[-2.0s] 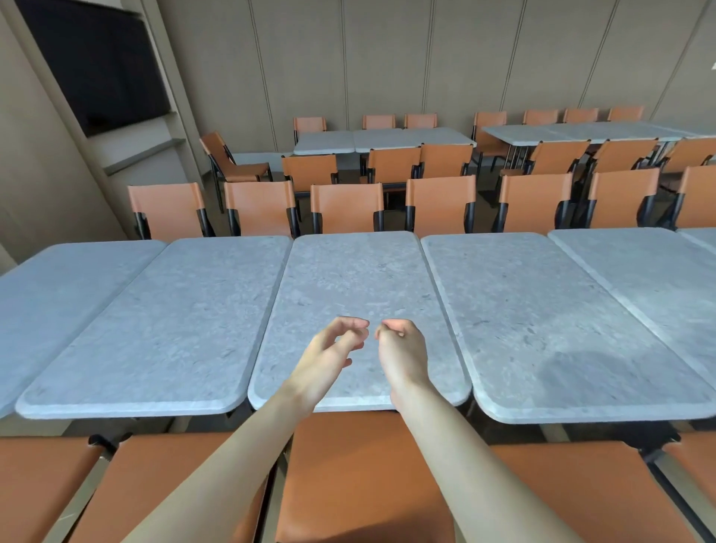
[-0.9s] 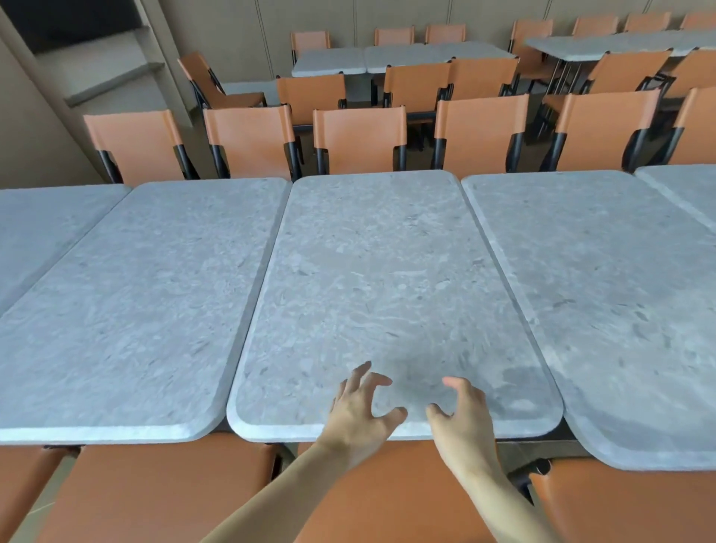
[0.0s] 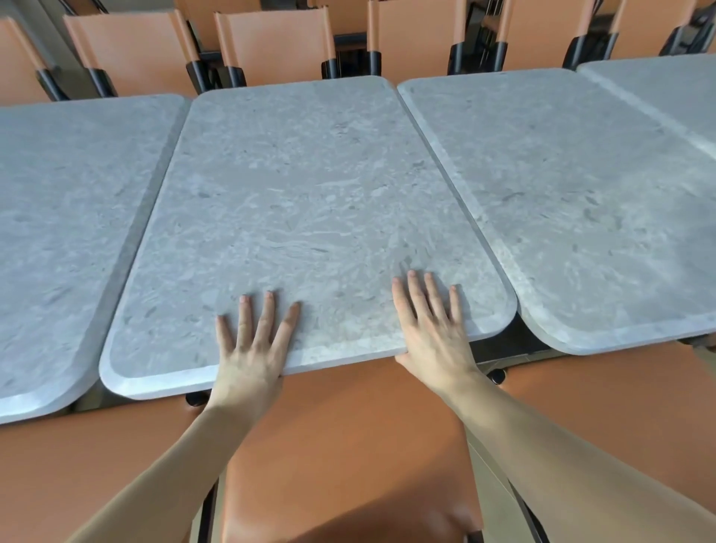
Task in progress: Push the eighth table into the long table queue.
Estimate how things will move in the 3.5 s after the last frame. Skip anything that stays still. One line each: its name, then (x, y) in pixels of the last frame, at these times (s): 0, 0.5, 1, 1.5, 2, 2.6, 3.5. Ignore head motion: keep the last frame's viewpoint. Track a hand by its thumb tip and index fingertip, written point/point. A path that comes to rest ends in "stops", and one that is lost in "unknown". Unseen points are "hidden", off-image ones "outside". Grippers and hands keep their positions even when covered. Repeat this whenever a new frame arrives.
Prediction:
grey marble-top table: (302, 207) (303, 213) (304, 219) (305, 227) (306, 229) (304, 234) (307, 251)
left hand: (250, 387)/(284, 307) (260, 374)/(282, 304) (247, 369)/(278, 304) (245, 368)/(277, 305) (244, 369)/(276, 304) (242, 376)/(275, 311) (242, 416)/(273, 344)
right hand: (414, 367)/(406, 289) (416, 343)/(402, 281) (427, 343)/(407, 281) (431, 343)/(408, 283) (427, 344)/(408, 283) (426, 352)/(410, 289) (444, 384)/(419, 316)

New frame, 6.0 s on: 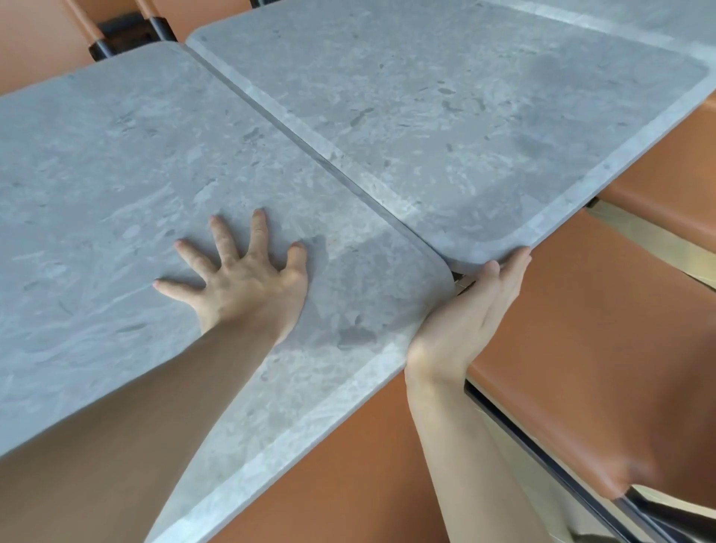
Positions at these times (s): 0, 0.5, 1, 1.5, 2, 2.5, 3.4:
grey marble-top table: (157, 246) (153, 246) (94, 261) (95, 275) (87, 281) (81, 269) (86, 275)
left hand: (287, 241)/(255, 205) (286, 240)/(254, 204) (265, 270)/(249, 238) outside/(130, 438) outside/(129, 424) outside/(117, 414) outside/(68, 445)

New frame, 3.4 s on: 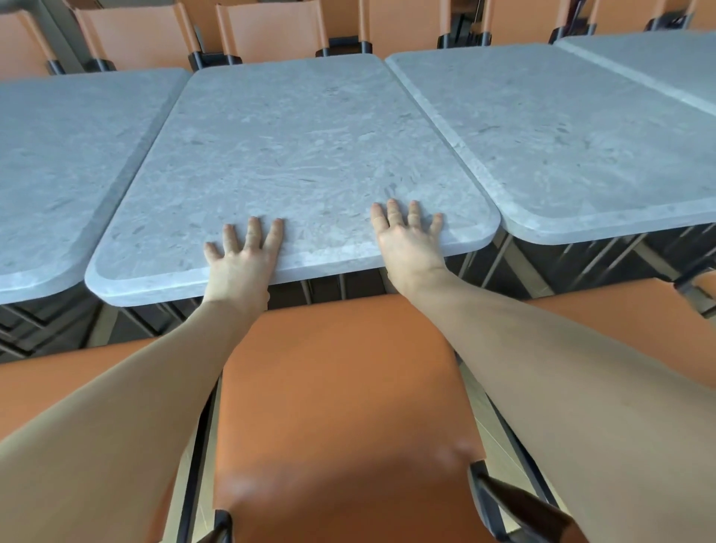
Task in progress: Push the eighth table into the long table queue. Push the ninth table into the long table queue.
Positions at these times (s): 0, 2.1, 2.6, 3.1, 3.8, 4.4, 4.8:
grey marble-top table: (293, 157) (305, 147) stops
orange leather chair: (347, 414) hidden hidden (370, 420) stops

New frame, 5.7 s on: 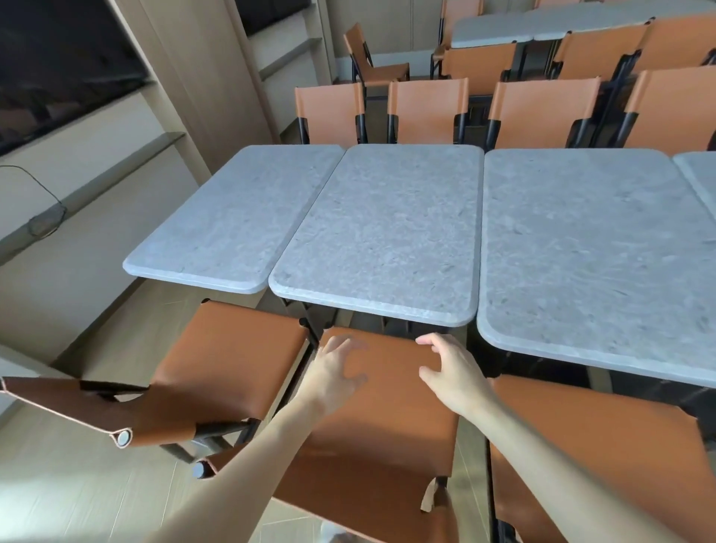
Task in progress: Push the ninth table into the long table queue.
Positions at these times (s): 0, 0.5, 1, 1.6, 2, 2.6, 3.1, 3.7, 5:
grey marble-top table: (392, 222) (392, 222) (392, 222) (387, 223) (390, 226) (384, 226) (381, 233) (378, 238) (373, 238)
left hand: (365, 377)/(365, 346) (329, 334)/(341, 310) (311, 308)/(329, 281) (330, 308)/(337, 270) (313, 316)/(336, 275) (311, 303)/(335, 274) (312, 309)/(331, 280) (319, 324)/(328, 289) (385, 287)/(384, 267)
right hand: (424, 369)/(416, 343) (380, 340)/(384, 310) (381, 331)/(388, 308) (399, 334)/(408, 289) (421, 325)/(415, 290) (410, 323)/(405, 283) (412, 332)/(405, 290) (389, 337)/(399, 299) (389, 309)/(405, 292)

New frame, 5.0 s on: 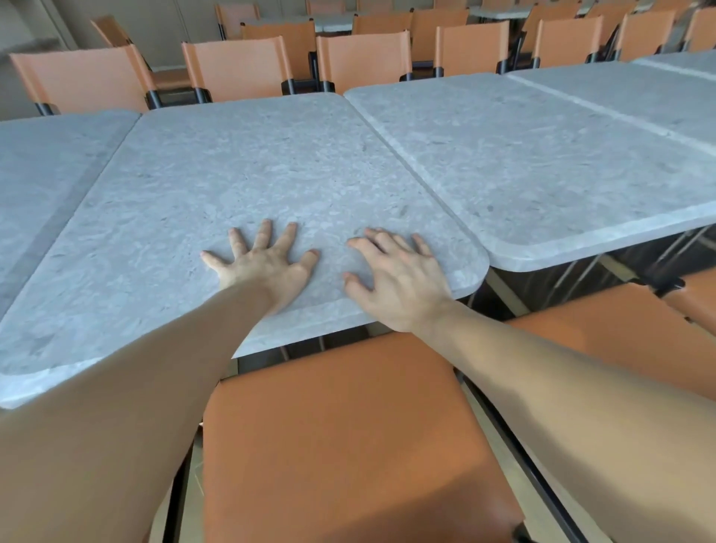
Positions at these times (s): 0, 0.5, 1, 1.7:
grey marble-top table: (241, 207) (241, 204) (244, 201) (289, 166)
left hand: (311, 247)/(291, 217) (311, 244)/(292, 214) (311, 245)/(292, 215) (458, 198)/(467, 183)
right hand: (344, 274)/(350, 241) (348, 270)/(351, 235) (346, 268)/(351, 233) (482, 245)/(493, 223)

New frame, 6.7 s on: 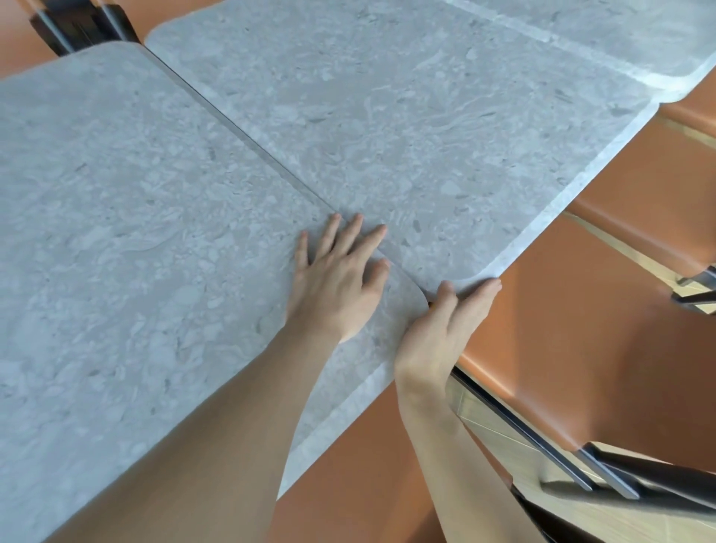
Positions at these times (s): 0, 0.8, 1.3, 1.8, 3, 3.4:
grey marble-top table: (140, 263) outside outside stops
orange leather chair: (358, 487) (358, 487) (358, 487) (358, 487) (371, 497) (368, 497)
left hand: (380, 257)/(383, 218) outside/(190, 451) unknown
right hand: (447, 287)/(490, 274) (326, 319)/(338, 264) (450, 537)/(419, 454) outside outside outside

